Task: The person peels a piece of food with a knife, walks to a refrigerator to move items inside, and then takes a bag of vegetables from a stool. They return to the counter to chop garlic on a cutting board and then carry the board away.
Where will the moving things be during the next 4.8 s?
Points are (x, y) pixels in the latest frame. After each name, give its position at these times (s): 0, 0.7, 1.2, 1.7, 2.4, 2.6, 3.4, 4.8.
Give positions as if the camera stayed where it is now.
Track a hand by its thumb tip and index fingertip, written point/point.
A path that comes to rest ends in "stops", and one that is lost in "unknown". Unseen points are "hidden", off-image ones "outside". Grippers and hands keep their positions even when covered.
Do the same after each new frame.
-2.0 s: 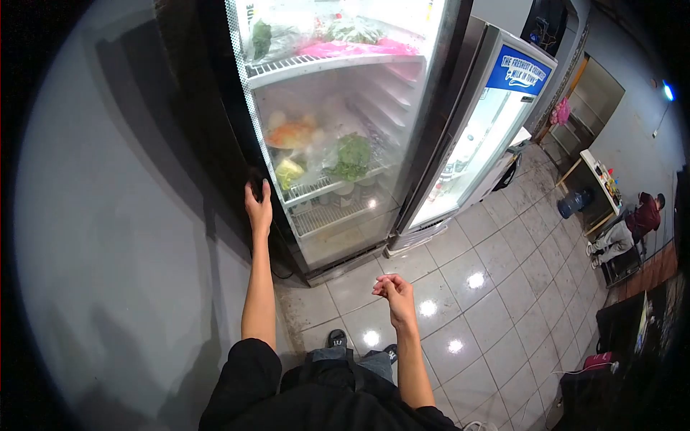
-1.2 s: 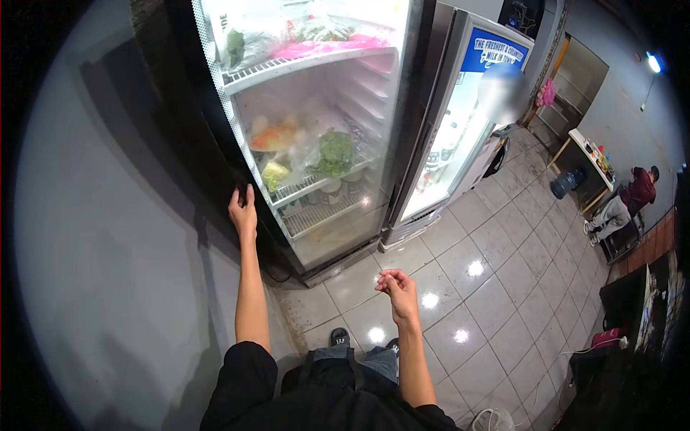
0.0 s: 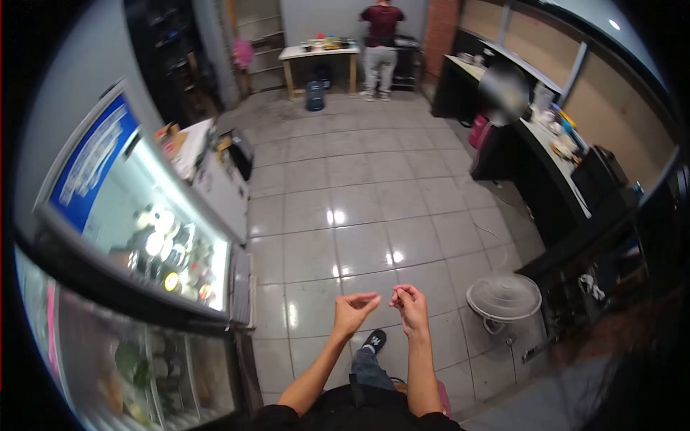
peeled garlic clove: (395, 295) (488, 202) (489, 142) (491, 107) (519, 107) (527, 109) hidden hidden
left hand: (378, 299)/(375, 294) (477, 187)/(477, 190) (487, 139)/(486, 142) (492, 107)/(491, 108) (520, 108)/(518, 106) (527, 109)/(525, 108) (544, 109)/(543, 111) (547, 113)/(549, 111)
right hand: (400, 289)/(395, 290) (493, 199)/(489, 199) (496, 142)/(493, 142) (501, 107)/(499, 107) (521, 116)/(520, 115) (529, 121)/(527, 120) (546, 116)/(550, 117) (560, 136)/(558, 135)

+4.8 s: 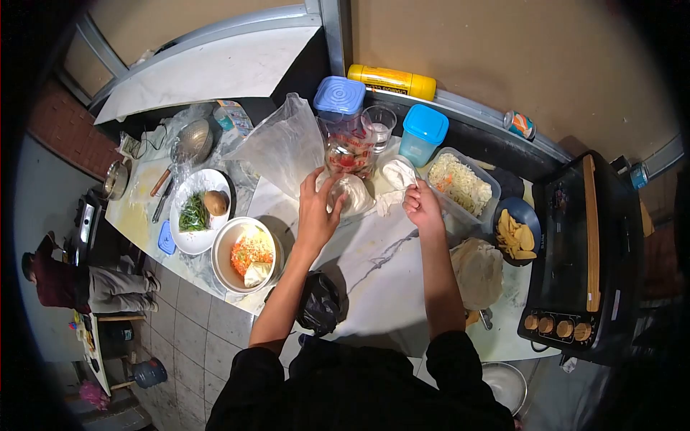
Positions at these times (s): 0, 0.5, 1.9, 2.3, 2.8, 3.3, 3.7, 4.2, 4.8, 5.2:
large clear bag of flour: (282, 151) (282, 151) (282, 151) (282, 151) (282, 151) (295, 158) (310, 154) (308, 168) (305, 166) (299, 161)
peeled garlic clove: hidden hidden (276, 283) (254, 288) (271, 291) (242, 297) (219, 290) hidden hidden hidden
left hand: (342, 197)/(340, 176) (338, 195)/(334, 177) (278, 286)/(278, 271) (255, 292)/(257, 278) (271, 295)/(273, 277) (243, 300)/(246, 286) (219, 293)/(223, 279) (218, 267)/(221, 245) (279, 166)/(274, 166) (268, 150)/(264, 147)
right hand: (416, 176)/(413, 187) (408, 178)/(406, 189) (346, 189)/(348, 169) (354, 179)/(359, 170) (340, 176)/(343, 151) (320, 177)/(323, 153) (312, 149)/(323, 152) (324, 160)/(329, 167) (387, 223)/(390, 210) (377, 227)/(378, 219)

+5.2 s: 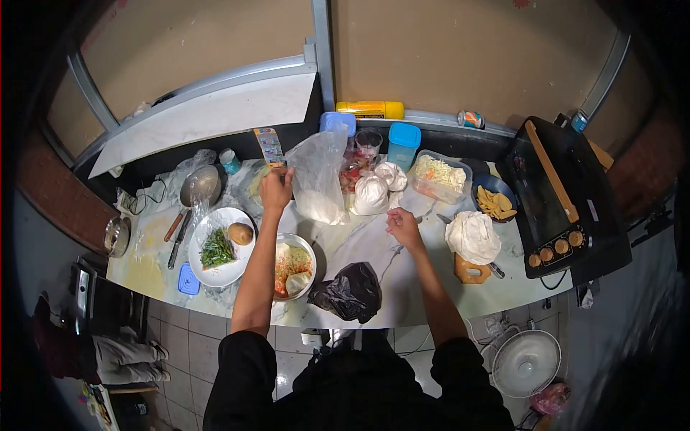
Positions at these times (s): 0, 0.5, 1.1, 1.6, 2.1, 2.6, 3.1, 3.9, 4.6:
kitchen knife: (179, 239) (179, 239) (179, 239) (179, 239) (179, 239) (179, 239) (182, 220) (185, 215) (174, 229)
peeled garlic clove: hidden hidden (261, 313) (206, 365) (208, 342) hidden hidden hidden hidden
left hand: (293, 172)/(287, 171) (302, 227)/(300, 217) (261, 314)/(261, 302) (206, 367)/(208, 365) (206, 338)/(211, 340) (164, 258)/(162, 253) (173, 232)/(174, 222) (186, 232)/(187, 218) (167, 232)/(171, 225)
right hand: (389, 218)/(388, 213) (366, 201)/(375, 175) (372, 214)/(378, 190) (290, 305)/(283, 293) (243, 322)/(241, 318) (189, 289)/(189, 283) (180, 256)/(182, 253) (183, 252)/(182, 249) (177, 258)/(177, 256)

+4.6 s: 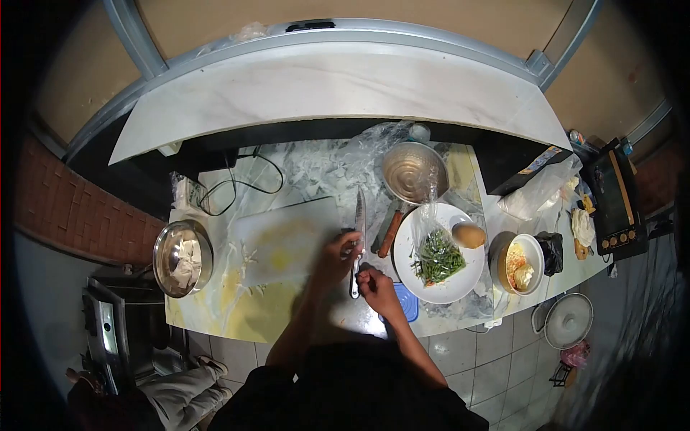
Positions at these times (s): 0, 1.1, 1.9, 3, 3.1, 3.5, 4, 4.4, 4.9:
left hand: (362, 248)/(359, 234) (254, 259)/(248, 250) (248, 267)/(245, 261) (235, 265)/(233, 249) (235, 262)/(232, 247) (236, 263)/(234, 249) (242, 286)/(236, 265) (247, 296)/(238, 265) (253, 289)/(234, 255)
right hand: (364, 281)/(363, 277) (352, 280)/(361, 274) (353, 277)/(362, 276) (285, 292)/(290, 280) (264, 283)/(266, 263) (265, 283)/(266, 255) (262, 284)/(267, 271) (253, 288)/(256, 278) (273, 268)/(276, 248)

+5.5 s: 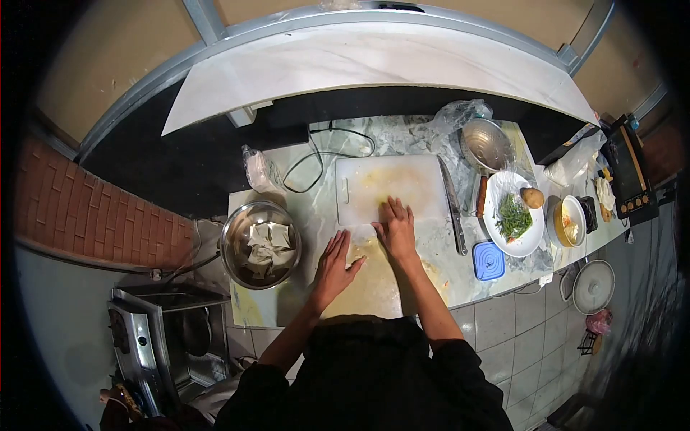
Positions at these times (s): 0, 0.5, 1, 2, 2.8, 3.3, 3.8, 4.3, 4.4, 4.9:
pale garlic slices: (355, 252) (357, 249) (346, 254) (339, 252) (396, 179) (393, 193) stops
left hand: (362, 259)/(346, 232) (350, 246)/(348, 233) (328, 234)/(339, 226) (325, 239)/(334, 235) (372, 267)/(368, 246) (371, 262)/(373, 255) (359, 250)/(363, 245) (380, 186)/(380, 182) (380, 188)/(379, 181) (358, 232)/(356, 225)
right hand: (377, 222)/(387, 203) (370, 255)/(375, 232) (346, 268)/(351, 242) (345, 259)/(348, 257) (394, 172)/(399, 176) (407, 203)/(408, 200) (378, 257)/(378, 248) (377, 258)/(374, 252) (378, 257)/(375, 252) (386, 247)/(386, 247)

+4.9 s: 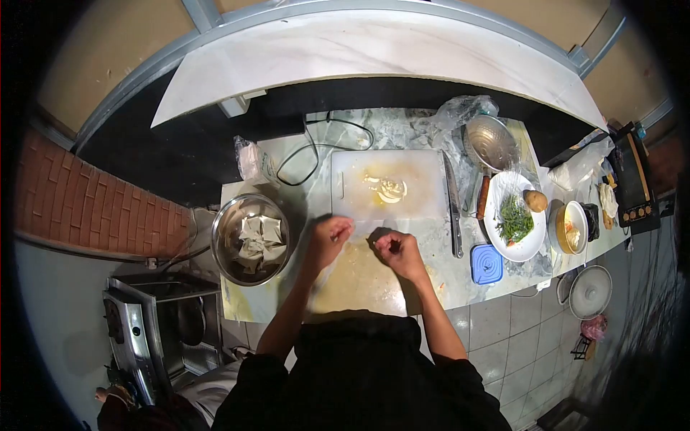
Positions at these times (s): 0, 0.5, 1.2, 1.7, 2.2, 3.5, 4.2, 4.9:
white plastic cutting board: (388, 185) (388, 185) (388, 185) (388, 185) (388, 185) (389, 184) (386, 190) (377, 205)
left hand: (352, 230)/(349, 223) (360, 262)/(356, 249) (357, 251)/(353, 248) (379, 195)/(376, 188) (360, 193)/(360, 192) (366, 222)/(356, 190) (361, 233)/(346, 194) (357, 253)/(340, 218)
right hand: (381, 246)/(381, 246) (392, 213)/(392, 200) (373, 256)/(371, 248) (399, 198)/(399, 195) (404, 221)/(404, 220) (457, 231)/(462, 227) (448, 232)/(452, 224) (431, 215)/(441, 203)

